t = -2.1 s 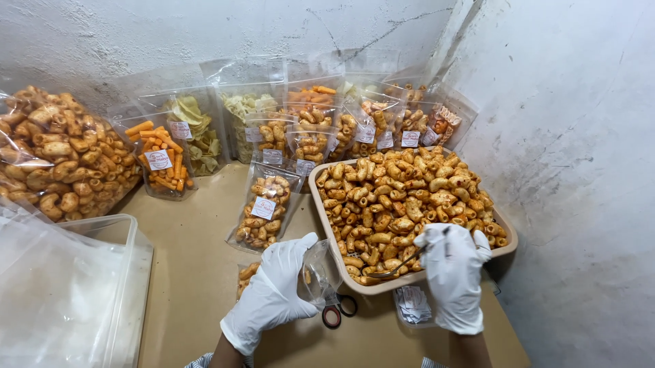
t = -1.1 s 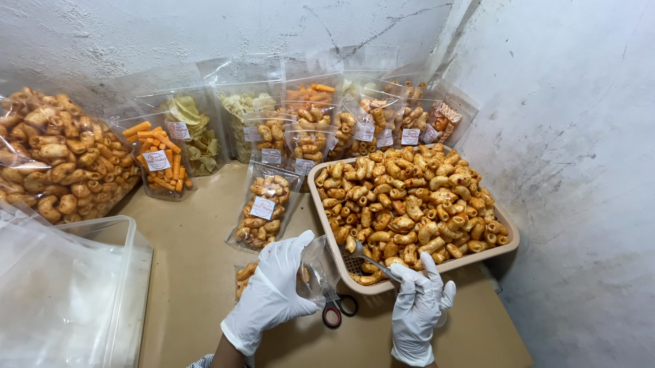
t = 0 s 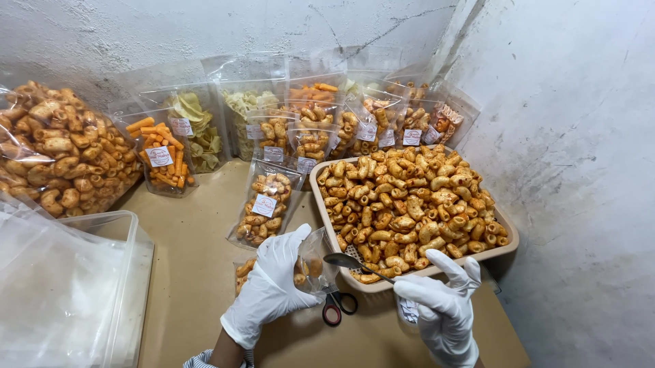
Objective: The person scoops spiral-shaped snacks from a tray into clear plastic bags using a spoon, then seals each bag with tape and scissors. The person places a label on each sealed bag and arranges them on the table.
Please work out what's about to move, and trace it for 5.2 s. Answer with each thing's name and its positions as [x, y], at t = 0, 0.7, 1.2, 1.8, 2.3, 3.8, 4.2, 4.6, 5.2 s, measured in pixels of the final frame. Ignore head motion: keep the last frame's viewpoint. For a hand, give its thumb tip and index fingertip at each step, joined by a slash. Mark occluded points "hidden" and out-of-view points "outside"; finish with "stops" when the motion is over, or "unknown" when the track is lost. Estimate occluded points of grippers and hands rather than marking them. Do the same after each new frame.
metal spoon: [366, 270] [381, 258] [381, 260] [381, 263] [378, 270] [362, 276] [356, 271] [393, 238] [382, 263]
small clear bag of macaroni snacks: [306, 271] [309, 276] [310, 275] [309, 272] [310, 271] [312, 270] [307, 272] [293, 263] [267, 272]
left hand: [323, 294]/[305, 227] [324, 305]/[312, 234] [326, 305]/[310, 234] [326, 299]/[306, 232] [326, 298]/[305, 231] [328, 296]/[305, 230] [328, 295]/[304, 231] [305, 276]/[294, 224] [252, 240]/[251, 209]
right hand: [417, 300]/[395, 290] [450, 246]/[419, 246] [369, 251]/[365, 250] [422, 278]/[408, 263] [431, 296]/[417, 278] [398, 294]/[390, 282] [414, 277]/[393, 268] [437, 254]/[424, 243] [405, 260]/[436, 246]

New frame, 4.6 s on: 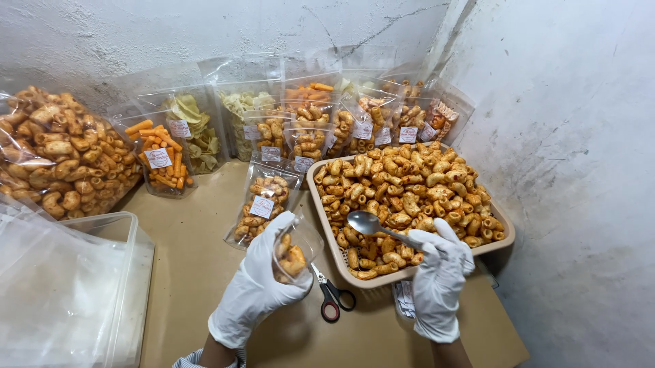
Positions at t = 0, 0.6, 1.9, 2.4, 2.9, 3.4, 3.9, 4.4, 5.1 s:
metal spoon: [390, 233] [378, 256] stops
small clear bag of macaroni snacks: [291, 258] [264, 267] [272, 272] [269, 273] [269, 272] [270, 275] [271, 277] [269, 276] [267, 272]
left hand: [302, 271]/[290, 219] [249, 235]/[248, 205] [252, 230]/[253, 226] [243, 232]/[245, 233] [228, 231]/[237, 231] [247, 232]/[253, 229] [250, 232]/[252, 229] [253, 234]/[253, 232] [235, 232]/[238, 225]
right hand: [431, 246]/[419, 236] [399, 252]/[428, 237] [264, 222]/[267, 224] [259, 223]/[256, 223] [275, 218]/[273, 219] [265, 227]/[265, 228] [263, 228]/[262, 228] [257, 232]/[258, 230] [259, 222]/[279, 187]

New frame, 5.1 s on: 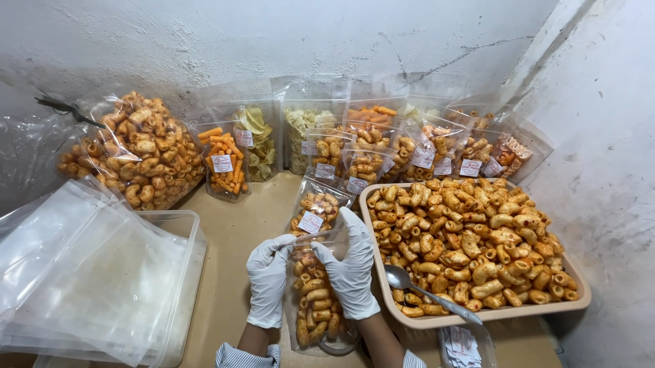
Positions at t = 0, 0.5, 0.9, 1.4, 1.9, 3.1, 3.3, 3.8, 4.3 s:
small clear bag of macaroni snacks: [316, 291] [319, 292] [319, 292] [286, 281] [306, 322] [306, 312] [311, 311] [308, 319] [308, 319]
thin roll of tape: [341, 336] [341, 336] [341, 336] [333, 322] [356, 322] [355, 309] stops
left hand: [288, 245]/[292, 239] [292, 244]/[294, 235] [291, 244]/[294, 238] [250, 237]/[252, 236] [278, 262]/[276, 268] [323, 338]/[311, 297] [324, 332]/[312, 291] [446, 358]/[455, 339] [457, 359]/[454, 334]
right hand: [315, 241]/[339, 209] [309, 240]/[309, 239] [319, 245]/[320, 244] [333, 352]/[327, 313] [369, 344]/[358, 335] [356, 343]/[349, 304] [372, 366]/[365, 332] [463, 349]/[474, 338] [484, 341]/[485, 336]

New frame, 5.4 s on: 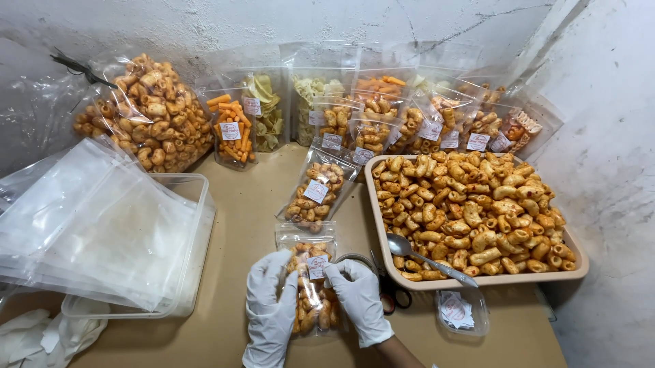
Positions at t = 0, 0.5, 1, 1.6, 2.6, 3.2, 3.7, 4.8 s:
small clear bag of macaroni snacks: [311, 282] [311, 282] [311, 282] [325, 272] [316, 271] stops
thin roll of tape: [354, 270] [354, 270] [354, 270] [364, 266] [355, 266] [349, 258] [348, 261] [347, 239]
small white paper label: [317, 267] [312, 277] [309, 277] hidden [280, 278] [299, 271] [315, 267] hidden
left hand: [295, 275]/[284, 251] [310, 293]/[309, 269] [289, 292]/[285, 268] [330, 296]/[320, 266] [286, 295]/[269, 250] [301, 281]/[295, 244] [316, 281]/[307, 245] [341, 264]/[345, 252]
right hand: [327, 267]/[327, 280] [312, 275]/[320, 263] [336, 278]/[335, 260] [358, 287]/[358, 277] [348, 291]/[348, 275] [341, 281]/[341, 263] [341, 284]/[341, 269] [346, 273]/[350, 254]

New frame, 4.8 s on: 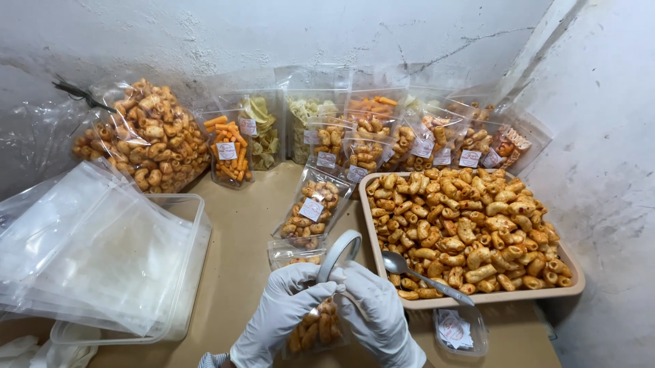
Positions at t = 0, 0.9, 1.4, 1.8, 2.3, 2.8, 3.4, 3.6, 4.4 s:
thin roll of tape: [340, 259] [312, 186] [310, 182] [334, 191] [332, 191] [351, 199] [359, 207] [355, 207] [343, 201]
left hand: [334, 285]/[339, 272] [321, 216]/[319, 200] [328, 217]/[326, 200] [335, 226]/[340, 206] [341, 227]/[351, 212] [346, 231]/[361, 224] [350, 234]/[357, 232] [337, 229]/[347, 235] [356, 234]/[353, 234]
right hand: [340, 294]/[342, 275] [332, 211]/[322, 208] [365, 218]/[367, 205] [379, 217]/[384, 211] [391, 221]/[386, 210] [368, 224]/[388, 210] [394, 208]/[400, 198] [393, 201]/[395, 191] [379, 236]/[386, 221]

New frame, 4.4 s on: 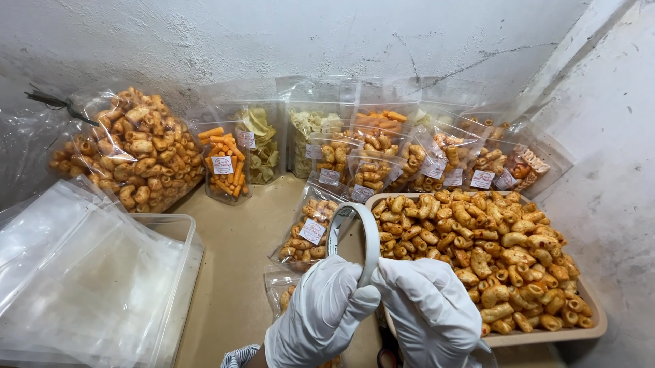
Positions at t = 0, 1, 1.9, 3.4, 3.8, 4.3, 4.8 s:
thin roll of tape: [353, 244] [350, 243] [341, 245] [343, 242] [343, 243] [346, 247] [328, 239]
left hand: [369, 290]/[364, 285] [372, 288]/[360, 288] [370, 285]/[360, 287] [370, 280]/[359, 285] [378, 284]/[355, 286] [386, 283]/[361, 284] [373, 286]/[355, 283]
right hand: [395, 288]/[402, 270] [382, 275]/[401, 274] [373, 284]/[396, 265] [405, 272]/[428, 278] [395, 271]/[390, 255] [399, 258]/[393, 258] [382, 266]/[375, 260]

